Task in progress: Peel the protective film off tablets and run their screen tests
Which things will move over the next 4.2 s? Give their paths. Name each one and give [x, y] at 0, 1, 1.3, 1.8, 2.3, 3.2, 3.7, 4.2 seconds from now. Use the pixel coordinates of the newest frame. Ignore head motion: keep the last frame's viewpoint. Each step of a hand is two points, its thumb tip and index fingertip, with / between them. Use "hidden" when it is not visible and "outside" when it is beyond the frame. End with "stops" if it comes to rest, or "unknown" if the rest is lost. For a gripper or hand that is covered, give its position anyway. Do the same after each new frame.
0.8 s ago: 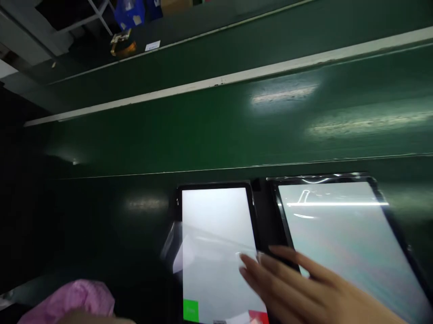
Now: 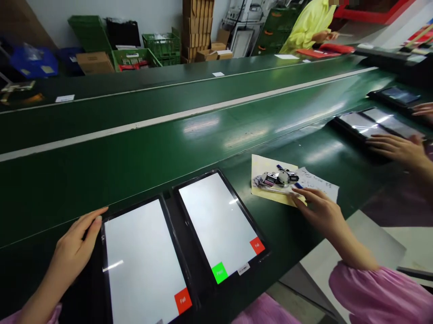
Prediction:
blue marker pen: [300, 188] [213, 241] [170, 267] [186, 187] [175, 201] [239, 281] [241, 196] [241, 196]
blue marker cap: hidden [196, 284] outside [149, 321] [152, 315] [215, 290] [236, 187] [236, 187]
left hand: [101, 221]/[109, 206] [142, 288]/outside [88, 303]/outside outside [115, 322]/outside [204, 302]/[197, 282] [158, 205]/[166, 208] [106, 221]/[111, 215]
right hand: [296, 193]/[294, 191] [133, 246]/[159, 270] [124, 171]/[140, 204] [118, 190]/[146, 198] [123, 218]/[146, 216] unknown

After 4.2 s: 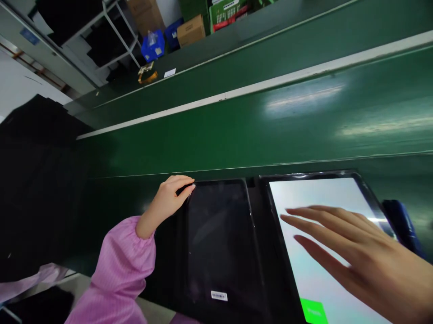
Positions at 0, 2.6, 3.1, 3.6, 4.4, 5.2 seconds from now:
clear protective film: [222, 243] [171, 211] [174, 216] [175, 210] stops
left hand: [191, 185]/[194, 182] [159, 221]/[159, 226] [157, 233]/[157, 239] [157, 231]/[156, 239] [158, 229]/[157, 239] [160, 228]/[157, 238]

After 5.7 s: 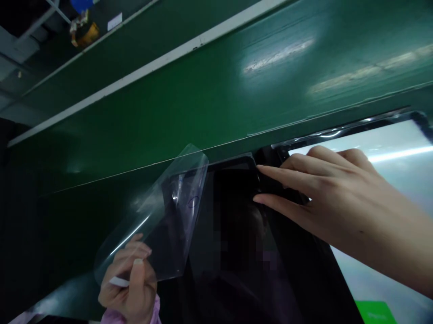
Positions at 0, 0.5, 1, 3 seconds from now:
clear protective film: [157, 221] [154, 221] [235, 255] [222, 236]
left hand: [141, 252]/[140, 263] [139, 256]/[140, 269] [240, 322]/[244, 276] [215, 271]/[223, 246]
right hand: [266, 192]/[259, 174] [262, 186]/[261, 180] [313, 208]/[285, 180] outside

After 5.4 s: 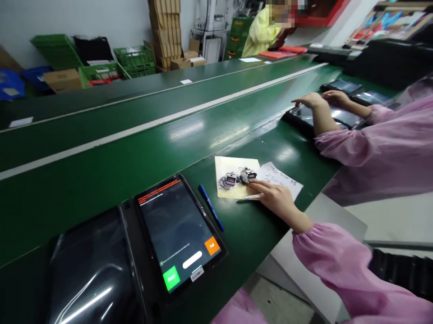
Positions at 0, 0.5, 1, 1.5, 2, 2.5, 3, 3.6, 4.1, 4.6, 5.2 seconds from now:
white ballpoint pen: [252, 197] outside outside outside outside outside outside outside outside [128, 318] [171, 294]
right hand: [255, 187]/[249, 185] [147, 291]/[150, 298] unknown

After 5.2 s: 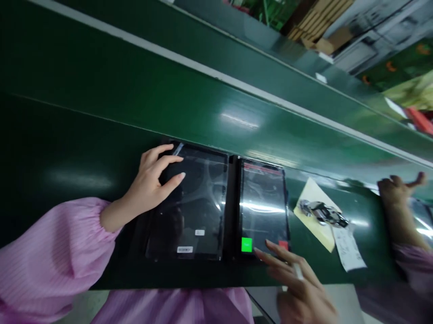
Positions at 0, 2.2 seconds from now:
white ballpoint pen: [298, 273] [312, 217]
left hand: [180, 173]/[181, 160] [128, 213]/[126, 194]
right hand: [280, 282]/[260, 263] [292, 234]/[289, 211]

